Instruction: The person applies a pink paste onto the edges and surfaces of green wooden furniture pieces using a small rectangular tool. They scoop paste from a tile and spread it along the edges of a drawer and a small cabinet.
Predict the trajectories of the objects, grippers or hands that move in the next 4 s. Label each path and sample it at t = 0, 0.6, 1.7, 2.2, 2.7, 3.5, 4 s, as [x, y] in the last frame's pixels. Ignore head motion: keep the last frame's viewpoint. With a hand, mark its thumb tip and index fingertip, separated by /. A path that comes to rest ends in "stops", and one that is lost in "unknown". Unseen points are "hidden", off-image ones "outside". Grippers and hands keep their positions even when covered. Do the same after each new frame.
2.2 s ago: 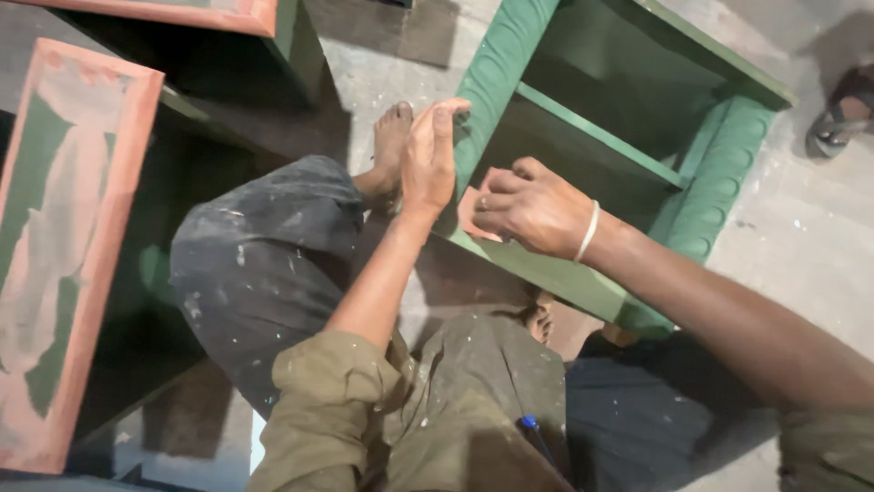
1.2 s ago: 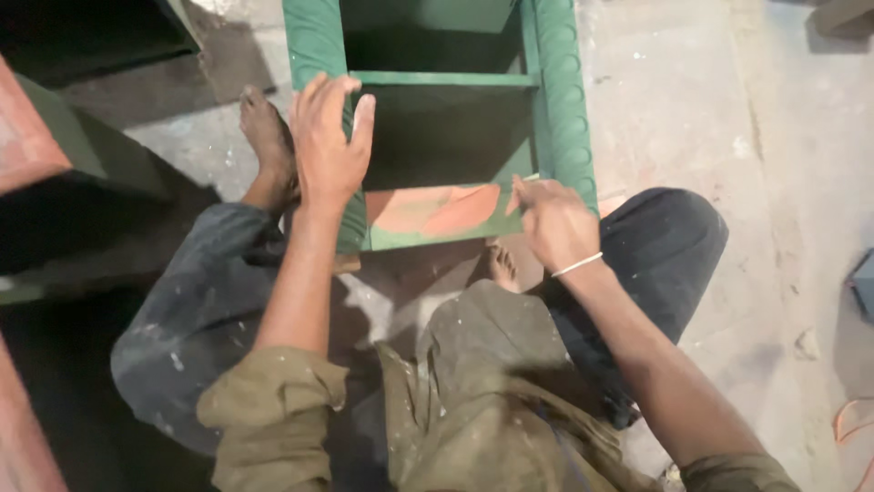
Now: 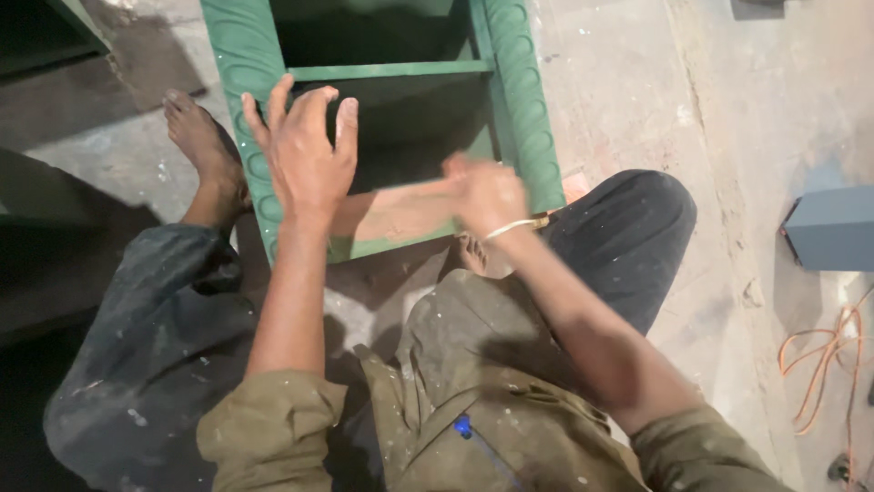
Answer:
small rectangular putty scraper: [459, 175] [423, 249] [473, 218] [495, 189] [457, 189] [448, 151] [454, 117]
left hand: [348, 107]/[332, 102] [340, 108]/[327, 106] [250, 106]/[300, 92] [281, 109]/[313, 103] [292, 107]/[302, 105] [304, 122]/[306, 117] [230, 104]/[245, 97]
right hand: [456, 182]/[461, 179] [456, 275]/[438, 244] [484, 236]/[458, 200] [485, 198]/[498, 194] [470, 206]/[439, 193] [467, 148]/[462, 148] [466, 129]/[446, 124]

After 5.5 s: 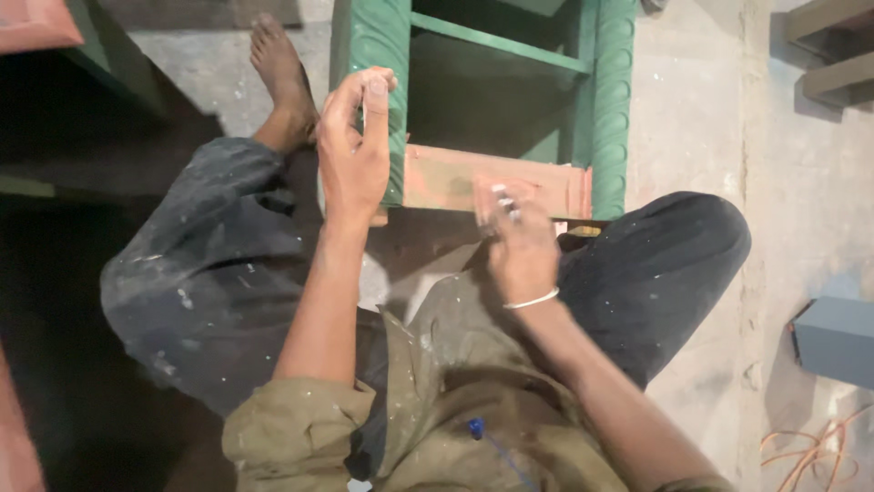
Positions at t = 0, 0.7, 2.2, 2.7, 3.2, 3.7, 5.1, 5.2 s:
small rectangular putty scraper: [497, 202] [411, 201] [519, 186] [519, 224] [513, 287] [444, 270] [314, 225] [315, 222]
left hand: [376, 81]/[387, 78] [383, 93]/[398, 83] [483, 189]/[498, 179] [487, 212]/[508, 192] [503, 262]/[528, 251] [428, 245]/[453, 229] [284, 199]/[314, 179] [284, 197]/[314, 177]
right hand: [500, 233]/[488, 196] [431, 213]/[431, 207] [578, 259]/[573, 224] [580, 282]/[575, 242] [592, 316]/[578, 281] [542, 264]/[533, 227] [423, 186]/[402, 141] [401, 178]/[384, 138]

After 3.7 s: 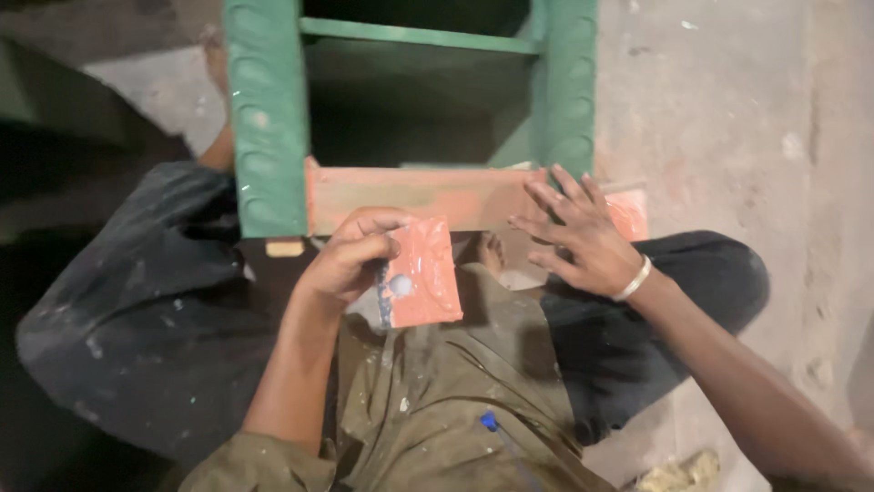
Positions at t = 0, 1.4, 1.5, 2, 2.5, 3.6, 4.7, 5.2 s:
small rectangular putty scraper: [419, 272] [277, 246] [277, 244] [261, 238] [311, 280] [296, 282] [429, 285] [513, 248]
left hand: [398, 248]/[426, 227] [242, 226]/[270, 201] [242, 225]/[269, 199] [228, 222]/[252, 192] [289, 263]/[314, 239] [263, 265]/[283, 237] [411, 255]/[433, 246] [490, 224]/[511, 210]
right hand: [535, 250]/[519, 211] [381, 188]/[347, 146] [361, 182]/[334, 144] [369, 236]/[334, 195] [414, 250]/[368, 224] [371, 201]/[347, 151] [509, 274]/[467, 248] [594, 220]/[584, 196]

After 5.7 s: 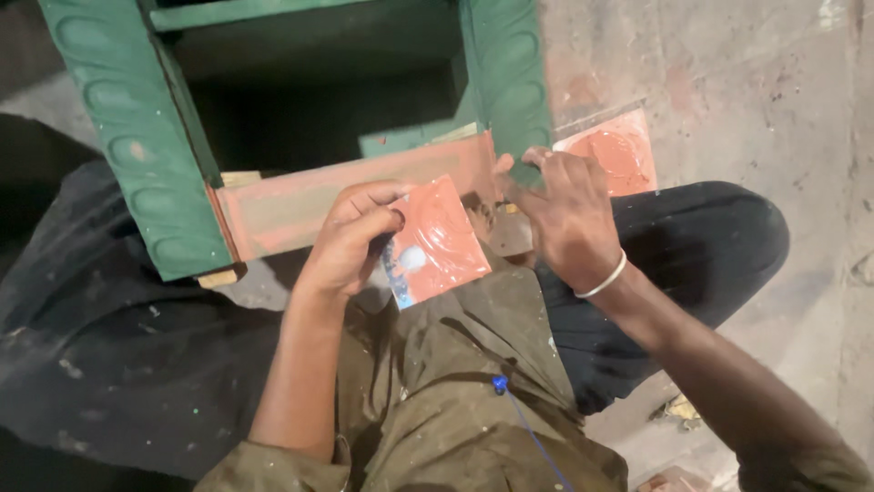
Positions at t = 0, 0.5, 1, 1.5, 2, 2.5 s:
small rectangular putty scraper: [434, 242] [445, 240] [453, 239] [456, 245] [465, 262] [469, 216]
left hand: [399, 219]/[421, 195] [408, 216]/[430, 192] [418, 219]/[445, 197] [426, 224]/[451, 206] [443, 234]/[473, 216] [442, 190]/[471, 177]
right hand: [538, 198]/[509, 162] [566, 179]/[547, 149] [551, 184]/[534, 148] [565, 187]/[540, 158] [556, 238]/[508, 220] [571, 167]/[538, 152]

